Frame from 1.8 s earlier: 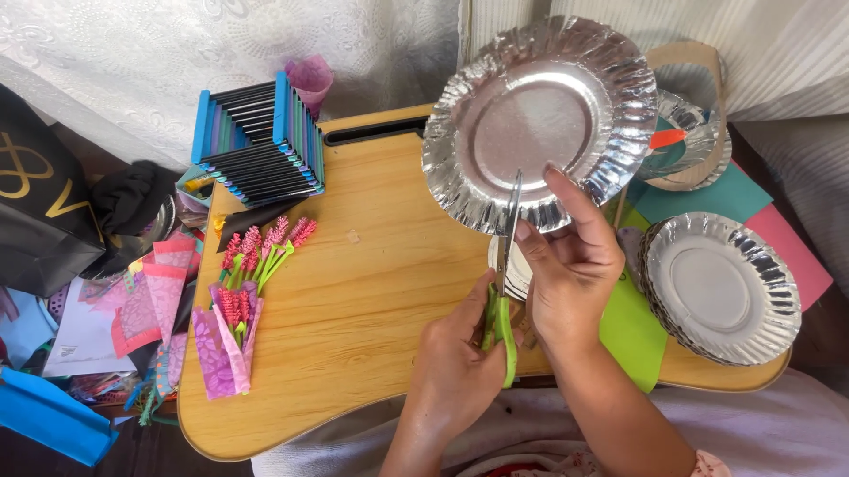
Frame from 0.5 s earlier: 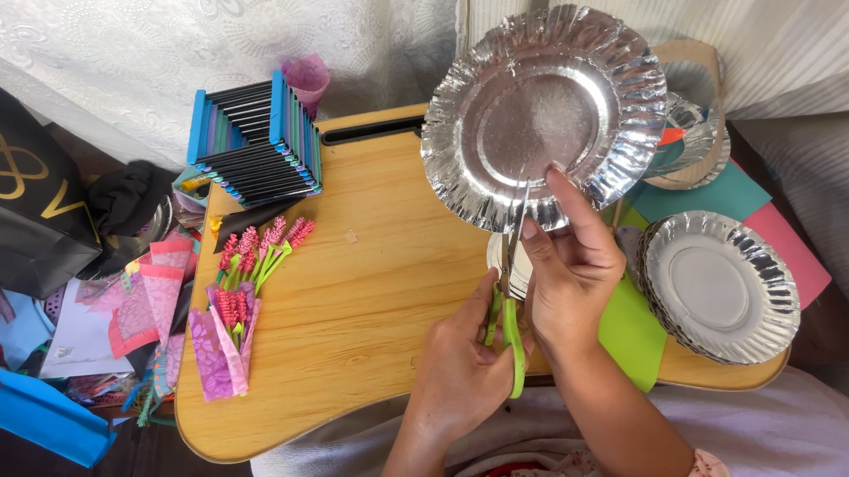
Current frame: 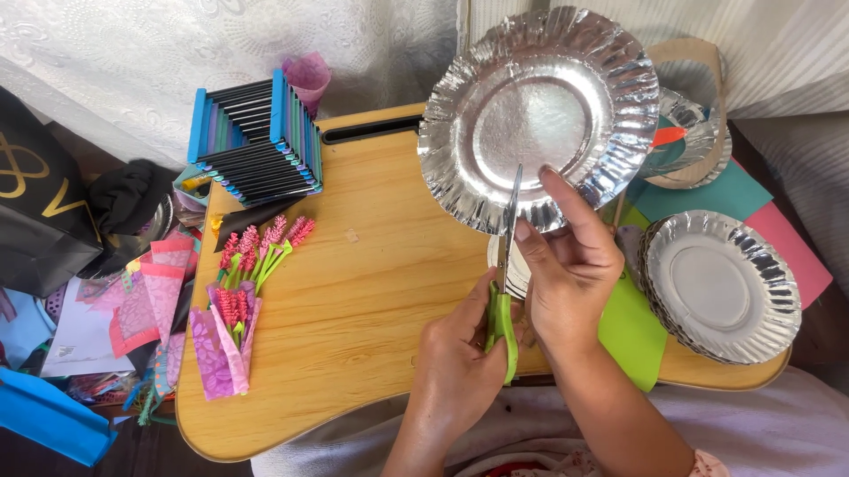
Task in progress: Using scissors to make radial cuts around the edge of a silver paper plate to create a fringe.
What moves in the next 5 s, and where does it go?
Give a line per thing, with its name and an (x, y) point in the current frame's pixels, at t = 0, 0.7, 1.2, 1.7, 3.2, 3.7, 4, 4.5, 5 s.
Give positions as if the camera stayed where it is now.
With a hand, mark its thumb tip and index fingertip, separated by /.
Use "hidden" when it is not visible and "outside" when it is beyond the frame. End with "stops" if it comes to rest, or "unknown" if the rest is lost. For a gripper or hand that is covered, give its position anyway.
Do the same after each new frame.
left hand: (503, 336)/(495, 269) (505, 337)/(495, 271) (503, 337)/(500, 268) (503, 343)/(495, 269) (503, 347)/(494, 269) (519, 344)/(494, 270) (501, 340)/(500, 271) (506, 344)/(496, 270) (509, 343)/(496, 270)

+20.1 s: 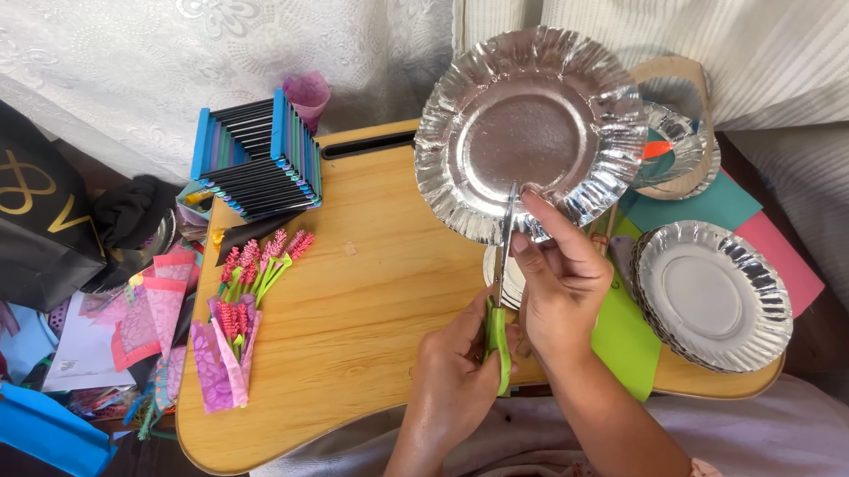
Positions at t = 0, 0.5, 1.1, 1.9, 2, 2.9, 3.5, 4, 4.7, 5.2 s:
silver paper plate: (529, 135) (525, 144) (529, 138) (515, 149) (515, 148) (518, 147) (523, 146) stops
left hand: (494, 354)/(499, 286) (508, 353)/(495, 282) (499, 341)/(497, 282) (515, 350)/(497, 279) (508, 348)/(492, 279) stops

